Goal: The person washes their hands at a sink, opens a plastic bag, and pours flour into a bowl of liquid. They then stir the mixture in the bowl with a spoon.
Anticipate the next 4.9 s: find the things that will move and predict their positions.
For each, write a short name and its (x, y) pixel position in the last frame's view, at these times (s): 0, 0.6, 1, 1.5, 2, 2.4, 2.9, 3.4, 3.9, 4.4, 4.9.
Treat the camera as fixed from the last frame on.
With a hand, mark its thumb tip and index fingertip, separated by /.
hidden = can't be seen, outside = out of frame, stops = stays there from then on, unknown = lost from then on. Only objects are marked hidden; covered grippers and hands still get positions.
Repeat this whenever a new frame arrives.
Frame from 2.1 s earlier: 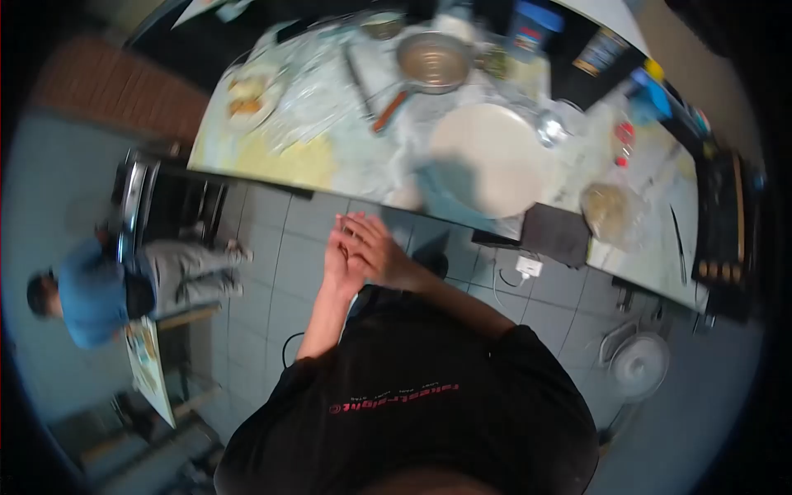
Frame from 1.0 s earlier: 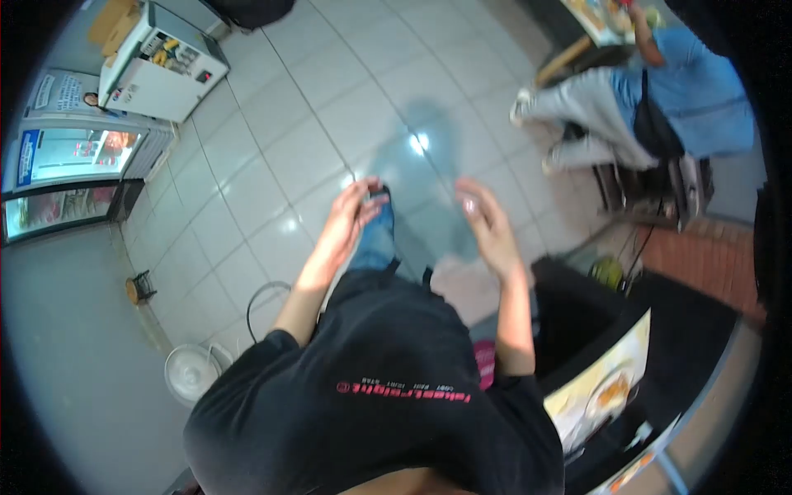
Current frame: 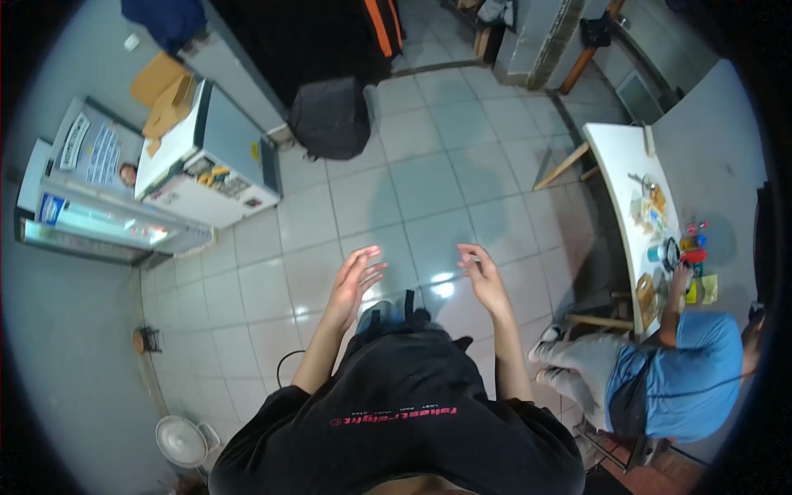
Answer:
left hand: (366, 259)/(379, 251) (485, 48)/(491, 57) (546, 20)/(548, 30) (595, 27)/(596, 34) (633, 44)/(633, 50) (636, 38)/(636, 43) (632, 25)/(632, 29) (621, 14)/(621, 16) outside outside outside
right hand: (465, 256)/(459, 249) (536, 80)/(531, 83) (580, 60)/(579, 62) (615, 43)/(615, 43) (653, 61)/(651, 63) (653, 44)/(652, 44) (646, 34)/(644, 34) (627, 7)/(626, 6) outside outside outside

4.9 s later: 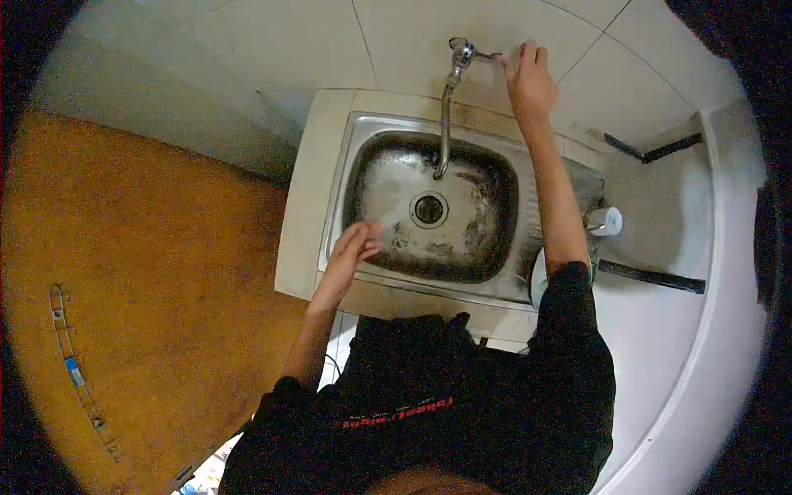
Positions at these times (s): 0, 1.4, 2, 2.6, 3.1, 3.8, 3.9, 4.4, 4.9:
left hand: (362, 228)/(374, 227) (423, 181)/(432, 186) (427, 172)/(430, 169) (443, 192)/(447, 186) (434, 182)/(438, 175) (419, 174)/(431, 176) (420, 180)/(427, 180) (436, 190)/(441, 187) (433, 164)/(438, 169)
right hand: (496, 56)/(522, 52) (416, 186)/(398, 191) (422, 183)/(405, 186) (458, 174)/(440, 160) (446, 163)/(433, 151) (439, 177)/(424, 169) (443, 180)/(428, 173) (450, 171)/(428, 157) (440, 174)/(431, 170)

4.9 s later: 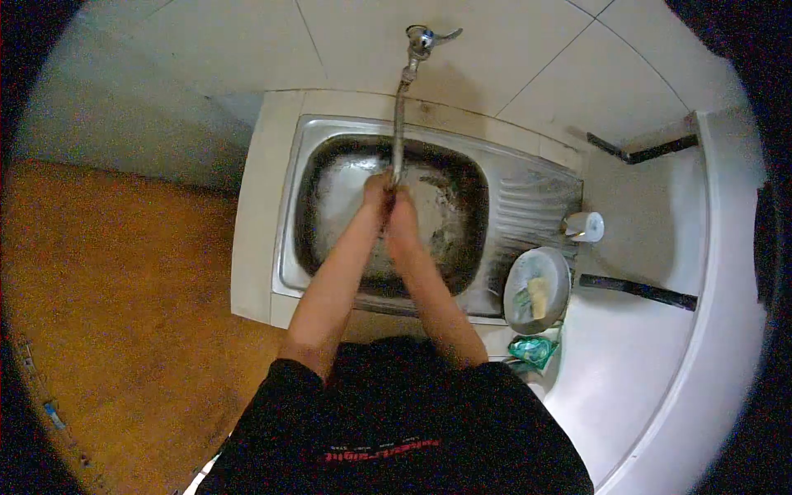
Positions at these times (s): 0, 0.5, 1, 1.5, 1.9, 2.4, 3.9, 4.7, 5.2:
left hand: (392, 171)/(398, 176) (424, 200)/(413, 188) (387, 177)/(389, 179) (381, 191)/(392, 195) (388, 196)/(396, 202) (387, 202)/(397, 210) (378, 177)/(387, 178) (384, 182)/(396, 185) (378, 192)/(383, 188)
right hand: (398, 183)/(389, 178) (412, 172)/(393, 177) (392, 182)/(374, 176) (395, 185)/(383, 194) (393, 197)/(378, 199) (378, 187)/(368, 194) (408, 195)/(406, 183) (460, 62)/(447, 33) (444, 47)/(449, 40)

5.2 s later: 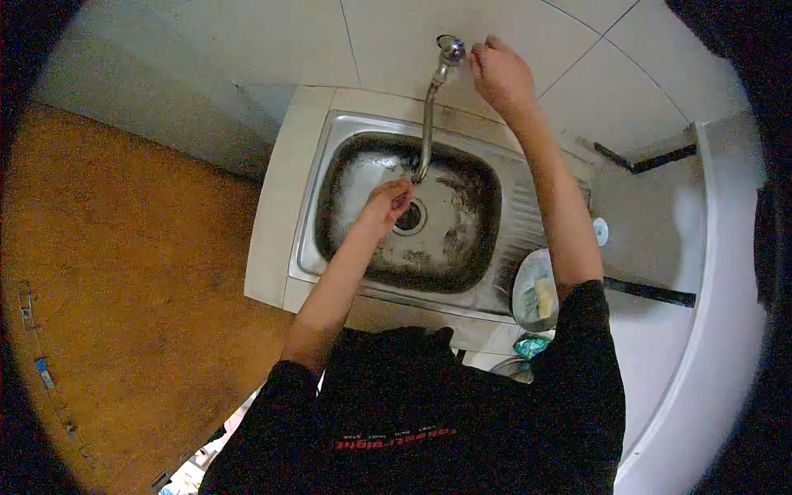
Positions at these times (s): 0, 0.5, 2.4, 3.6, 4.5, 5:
chrome faucet lever: (463, 52) (442, 53) (440, 50) (440, 50) (470, 53) (463, 39)
left hand: (402, 186)/(406, 183) (402, 182)/(405, 183) (361, 287)/(377, 272) (273, 413)/(271, 403) (308, 305)/(308, 294) (343, 286)/(343, 277)
right hand: (473, 56)/(478, 51) (449, 52)/(462, 44) (424, 308)/(428, 290) (370, 350)/(368, 335) (488, 58)/(493, 58) (479, 47)/(493, 43)

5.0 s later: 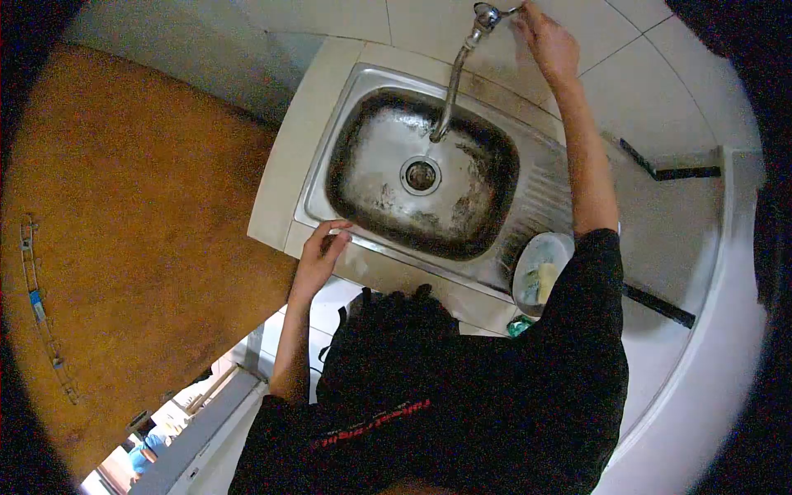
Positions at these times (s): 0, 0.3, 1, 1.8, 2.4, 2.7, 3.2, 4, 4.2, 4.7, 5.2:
chrome faucet lever: (506, 12) (503, 13) (496, 23) (490, 14) (488, 14) (496, 23) (496, 23) (496, 23) (496, 23) (496, 23) hidden
left hand: (346, 235)/(348, 225) (348, 239)/(349, 229) (342, 251)/(344, 242) (342, 260)/(343, 248) (340, 259)/(341, 248) (327, 260)/(330, 251) (317, 265)/(321, 254) (243, 375)/(247, 366) (240, 418)/(241, 410) (244, 457)/(245, 451) (197, 444)/(198, 439)
right hand: (521, 21)/(536, 20) (518, 21)/(527, 14) (504, 29)/(516, 33) (479, 21)/(491, 34) (485, 24)/(486, 32) (482, 115)/(474, 116) (418, 165)/(421, 166) (270, 331)/(264, 324) (245, 411)/(241, 406) (230, 461)/(231, 457) (204, 431)/(202, 426)

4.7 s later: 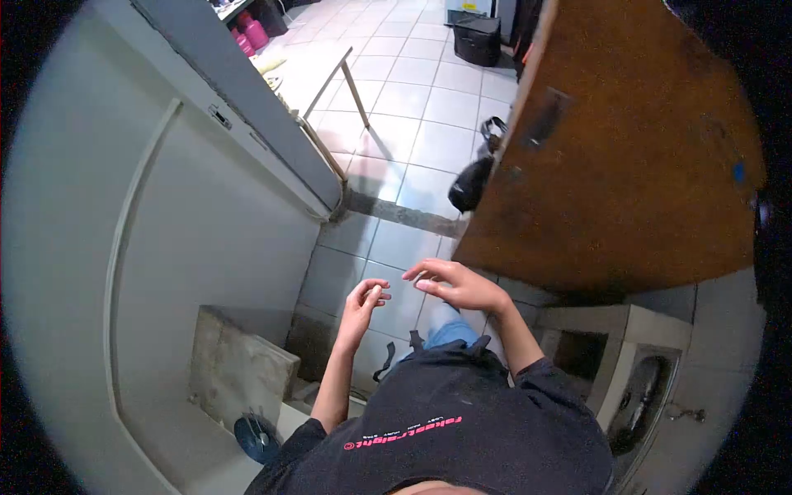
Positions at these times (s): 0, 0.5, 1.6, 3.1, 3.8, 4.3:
left hand: (379, 287)/(387, 284) (315, 138)/(322, 141) (363, 3)/(366, 5) outside outside (223, 9)/(223, 11)
right hand: (419, 284)/(408, 277) (343, 158)/(345, 154) (406, 13)/(407, 15) outside outside outside

